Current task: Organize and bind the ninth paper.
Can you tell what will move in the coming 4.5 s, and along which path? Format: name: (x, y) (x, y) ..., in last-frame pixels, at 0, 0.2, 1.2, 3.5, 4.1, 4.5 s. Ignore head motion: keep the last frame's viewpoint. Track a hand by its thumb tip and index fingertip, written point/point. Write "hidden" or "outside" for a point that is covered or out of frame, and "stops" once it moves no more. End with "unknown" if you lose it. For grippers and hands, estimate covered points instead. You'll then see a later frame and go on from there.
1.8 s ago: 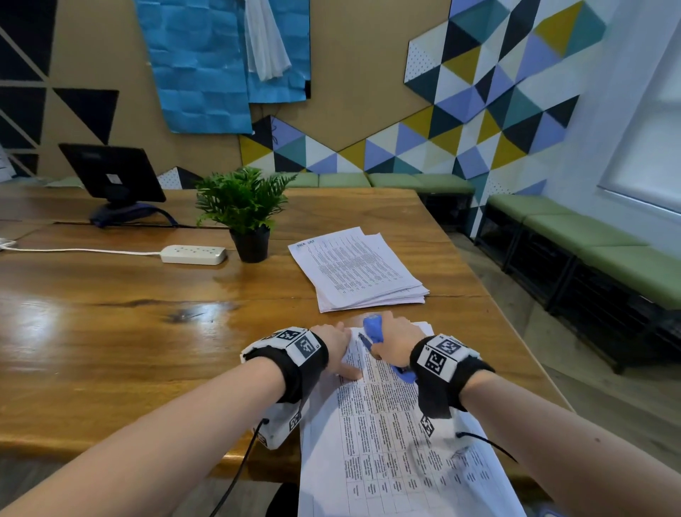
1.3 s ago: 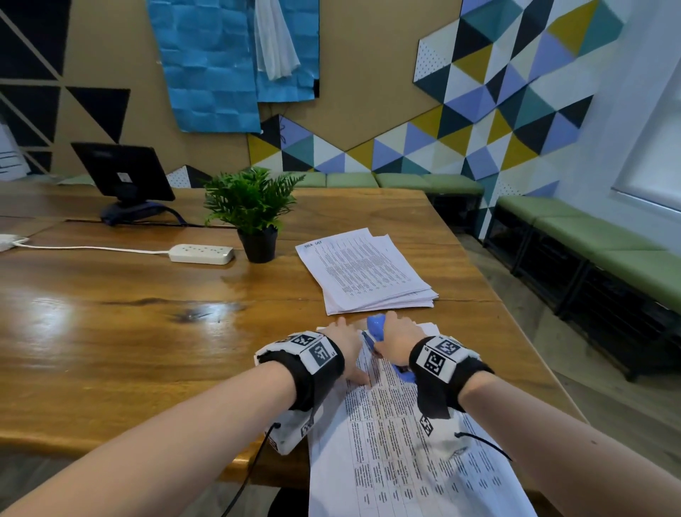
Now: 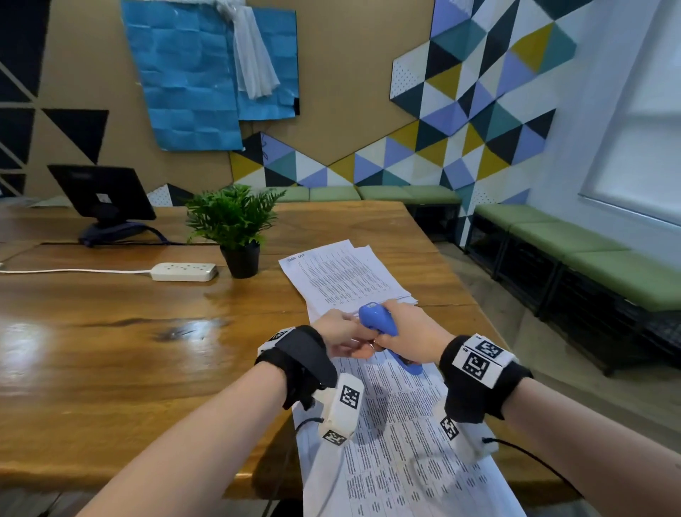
blue stapler: (387, 335) (390, 338) (410, 332) hidden hidden hidden
left hand: (376, 338)/(377, 338) (373, 343)/(379, 341) (382, 321)/(385, 325) unknown
right hand: (378, 336)/(381, 318) (383, 341)/(386, 325) (405, 336)/(415, 326) unknown

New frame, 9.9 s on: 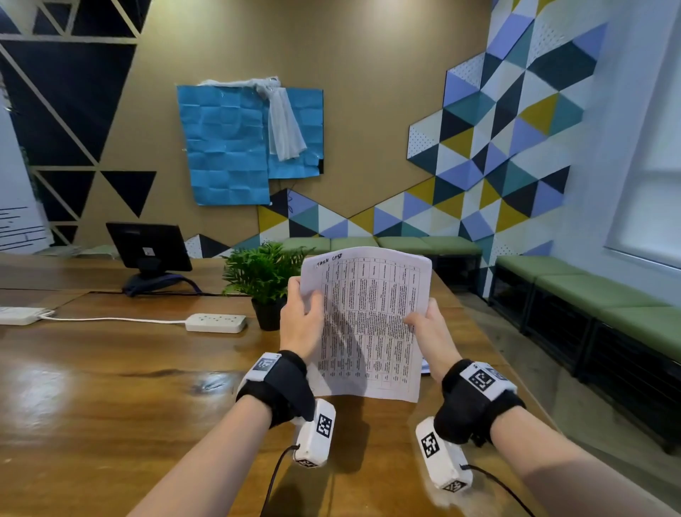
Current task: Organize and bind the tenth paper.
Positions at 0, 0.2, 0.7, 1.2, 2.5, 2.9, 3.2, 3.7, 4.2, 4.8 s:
blue stapler: (492, 418) (492, 418) (492, 418) (492, 418) (350, 349) (342, 354) (344, 353) (341, 350) (339, 339) (361, 328)
set of printed sheets: (367, 323) (366, 324) (391, 427) (396, 459) (397, 469) (395, 466) (401, 464) stops
left hand: (317, 289)/(316, 286) (314, 287)/(318, 285) (326, 375)/(338, 375) (328, 404)/(323, 405) (332, 400)/(331, 396) (332, 394)/(329, 393) (336, 388)/(329, 388) (340, 385)/(335, 381) (353, 368)/(345, 375) (341, 417)/(331, 384)
right hand: (408, 316)/(404, 302) (409, 315)/(403, 299) (443, 400)/(423, 392) (445, 428)/(431, 420) (344, 343)/(354, 344) (337, 344)/(343, 351) (335, 321)/(344, 346) (337, 320)/(343, 347) (331, 314)/(340, 343) (364, 293)/(369, 317)

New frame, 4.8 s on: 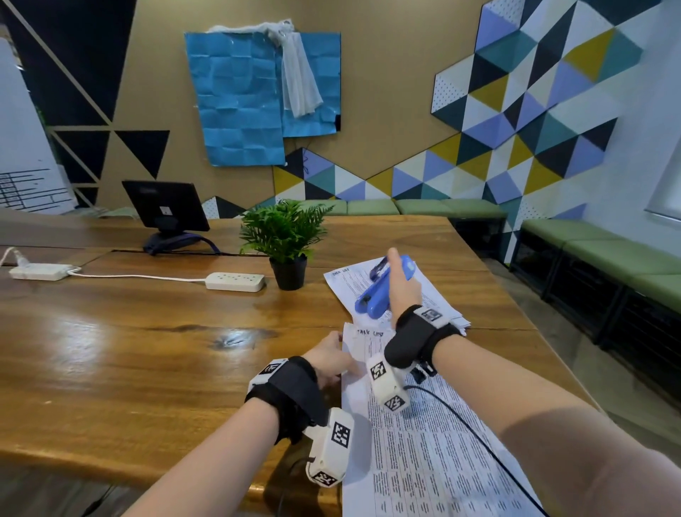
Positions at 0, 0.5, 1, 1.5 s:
blue stapler: (384, 287) (521, 382) (503, 382) (503, 382)
set of printed sheets: (424, 418) (405, 394) (401, 319) (402, 300)
left hand: (362, 375)/(351, 343) (348, 342)/(354, 329) (351, 291)/(345, 284) (370, 292)/(348, 293)
right hand: (387, 252)/(391, 277) (483, 356)/(510, 347) (458, 344)/(454, 326) (447, 310)/(446, 304)

